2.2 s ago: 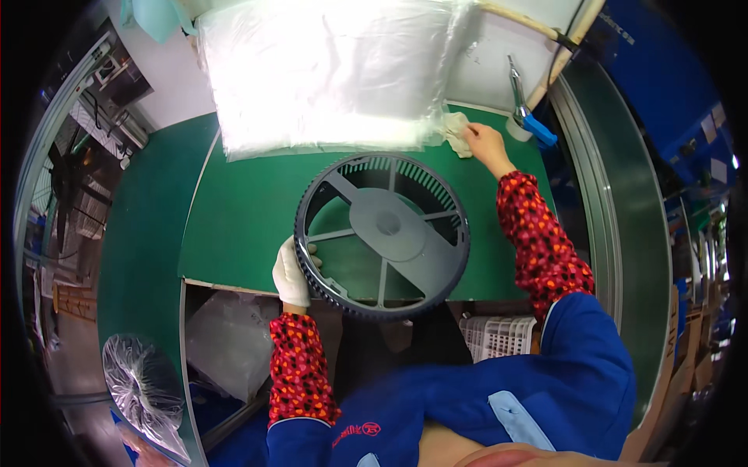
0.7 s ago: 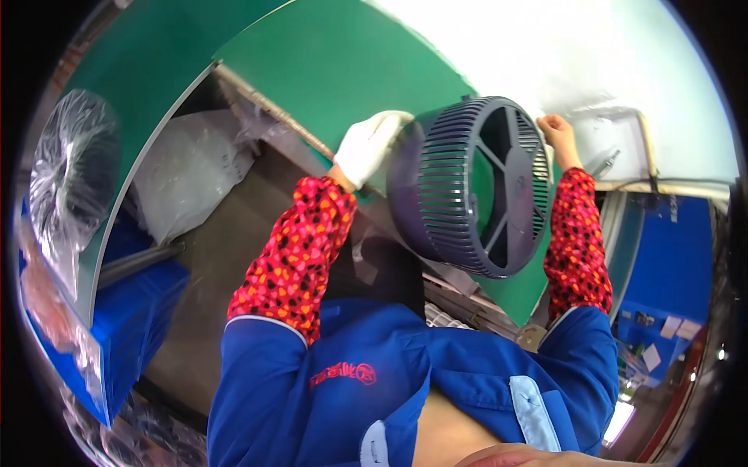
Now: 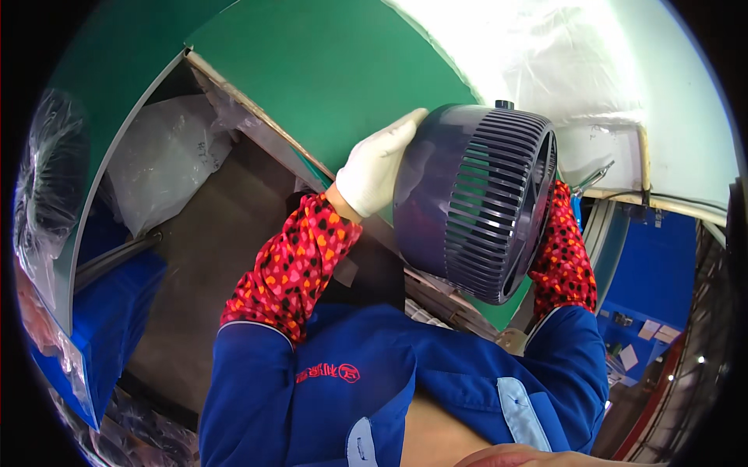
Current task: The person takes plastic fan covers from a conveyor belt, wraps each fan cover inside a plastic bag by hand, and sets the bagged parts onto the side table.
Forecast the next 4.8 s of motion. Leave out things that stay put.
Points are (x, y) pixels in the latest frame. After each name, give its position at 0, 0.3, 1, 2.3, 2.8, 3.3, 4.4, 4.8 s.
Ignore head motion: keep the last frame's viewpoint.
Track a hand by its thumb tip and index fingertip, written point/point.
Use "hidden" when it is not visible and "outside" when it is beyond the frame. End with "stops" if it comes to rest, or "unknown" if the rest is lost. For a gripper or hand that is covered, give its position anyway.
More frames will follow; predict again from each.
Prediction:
dark round plastic fan cover: (475, 202) (485, 204) (455, 202) (418, 174) (419, 172) stops
clear plastic bag: (538, 58) (538, 58) (538, 58) (538, 58) (567, 47) (554, 38) (568, 46) (551, 32)
left hand: (411, 122)/(428, 112) (429, 135)/(446, 121) (380, 124)/(405, 127) (346, 113)/(354, 113) stops
right hand: (516, 148)/(517, 140) (518, 138)/(517, 131) (511, 128)/(509, 130) (502, 126)/(498, 129) (513, 125)/(515, 126) (493, 127)/(500, 128) (506, 118)/(503, 122) (494, 120)/(496, 123)

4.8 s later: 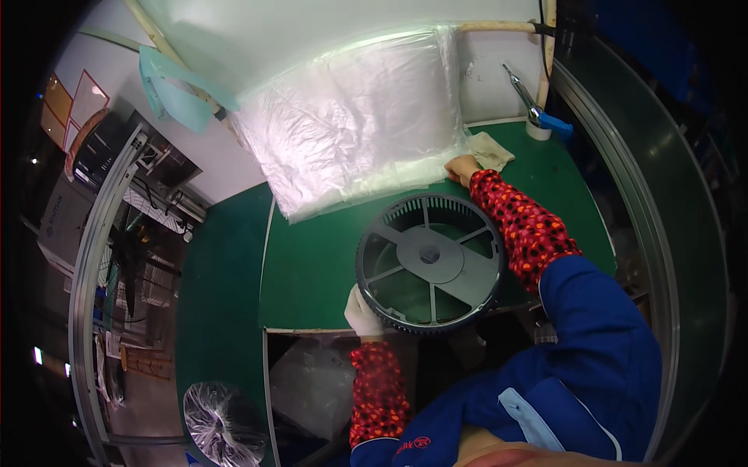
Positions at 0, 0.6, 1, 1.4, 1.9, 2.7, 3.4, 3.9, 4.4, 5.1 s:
clear plastic bag: (351, 120) (350, 134) (395, 106) (412, 111) (419, 104) (350, 123) (352, 115) (359, 117) (382, 130) (387, 136)
left hand: (354, 290)/(363, 283) (352, 285)/(358, 279) (395, 192)/(363, 164) (391, 151)/(387, 145) (372, 162)/(377, 154) (215, 198)/(210, 194) (256, 209)/(252, 208) (253, 215)/(244, 211) (254, 215)/(259, 203) (290, 248)/(291, 240)
right hand: (441, 169)/(444, 168) (415, 121)/(424, 138) (398, 128)/(422, 162) (411, 181)/(437, 183) (429, 159)/(448, 175) (470, 154)/(480, 164) (497, 91)/(492, 88) (494, 96)/(487, 96) (473, 155)/(475, 186) (481, 145)/(475, 177)

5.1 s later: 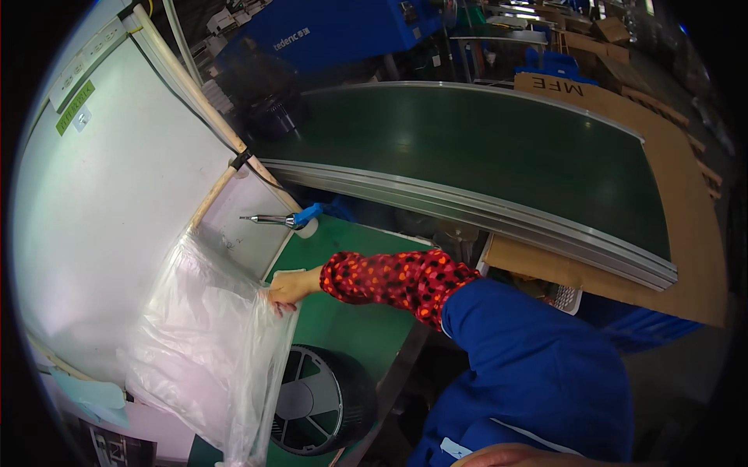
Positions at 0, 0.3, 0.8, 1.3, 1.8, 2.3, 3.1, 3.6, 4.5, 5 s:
dark round plastic fan cover: (317, 399) (317, 399) (317, 399) (317, 403) (317, 401) (305, 400) (309, 399) (301, 395) (303, 389) (308, 384)
clear plastic bag: (216, 344) (223, 353) (254, 377) (270, 371) (270, 361) (264, 353) (275, 344) (278, 352) (277, 346) (289, 354)
left hand: (243, 454)/(241, 448) (266, 452)/(260, 444) (278, 452)/(281, 445) (291, 446)/(284, 448) (285, 443)/(277, 437) (286, 445)/(274, 440) (289, 443)/(277, 442) (280, 441)/(270, 435) (277, 434)/(262, 430) (286, 423)/(273, 426)
right hand: (262, 300)/(283, 319) (287, 340)/(289, 332) (300, 324)/(308, 324) (307, 330)/(305, 334) (311, 323)/(309, 324) (321, 320)/(322, 320) (314, 314)/(308, 324) (340, 397)/(328, 398) (349, 396)/(317, 384) (347, 411)/(335, 410)

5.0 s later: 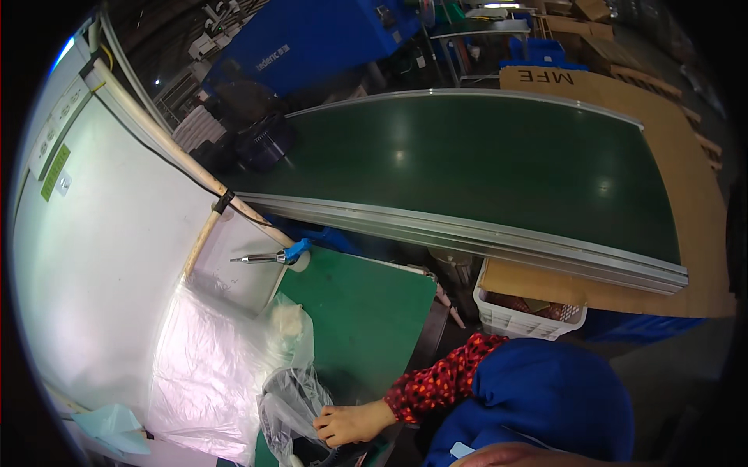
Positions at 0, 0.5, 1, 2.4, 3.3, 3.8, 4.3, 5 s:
dark round plastic fan cover: (313, 418) (293, 404) (297, 411) (299, 408) (313, 404) stops
clear plastic bag: (292, 391) (297, 421) (317, 445) (323, 404) (312, 418) (306, 412) (297, 403) (309, 404)
left hand: (296, 455)/(285, 456) outside outside (339, 432)/(291, 423) (369, 458)/(342, 446) (338, 417)/(307, 416) (308, 417)/(302, 415) (309, 424)/(297, 412)
right hand: (351, 443)/(339, 443) (333, 434)/(321, 428) (329, 397)/(323, 404) (411, 351)/(409, 355) (335, 419)/(323, 420) (346, 418)/(344, 415) (299, 396)/(282, 391) (324, 437)/(318, 436)

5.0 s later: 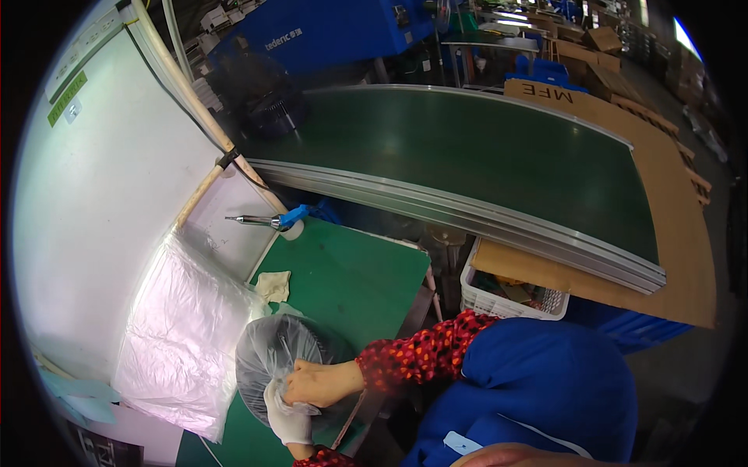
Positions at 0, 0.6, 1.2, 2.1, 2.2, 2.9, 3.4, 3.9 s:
left hand: (290, 393)/(277, 380) (307, 407)/(293, 400) (302, 402)/(299, 402) stops
right hand: (306, 408)/(300, 406) (315, 413)/(312, 412) (528, 453)/outside outside (461, 459)/outside (492, 465)/outside (521, 464)/outside outside

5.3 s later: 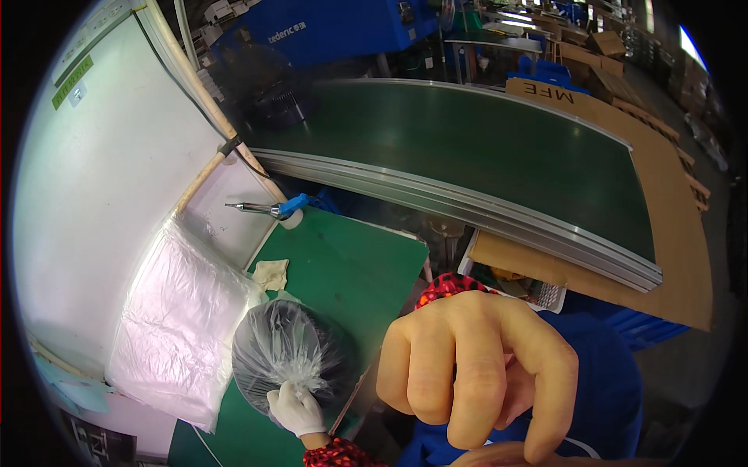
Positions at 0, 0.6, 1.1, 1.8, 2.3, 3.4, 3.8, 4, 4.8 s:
dark round plastic fan cover: (292, 361) (292, 361) (292, 361) (292, 361) (292, 361) (281, 380) (280, 374) (257, 414) outside
clear plastic bag: (291, 358) (295, 353) (291, 363) (293, 358) (293, 359) (277, 380) (276, 373) (256, 414) outside
left hand: (301, 391)/(293, 385) (300, 388)/(293, 381) (300, 392)/(293, 386) (301, 389)/(295, 385) (300, 392)/(294, 388) (321, 389)/(303, 377) (325, 386)/(316, 380) (299, 424)/(291, 421) outside
right hand: (524, 449)/outside (576, 418)/(612, 409) outside (551, 416)/(595, 411) (544, 444)/(569, 460) (324, 373)/(303, 378) (316, 357)/(299, 361) (321, 319)/(305, 321) (404, 356)/(396, 358)

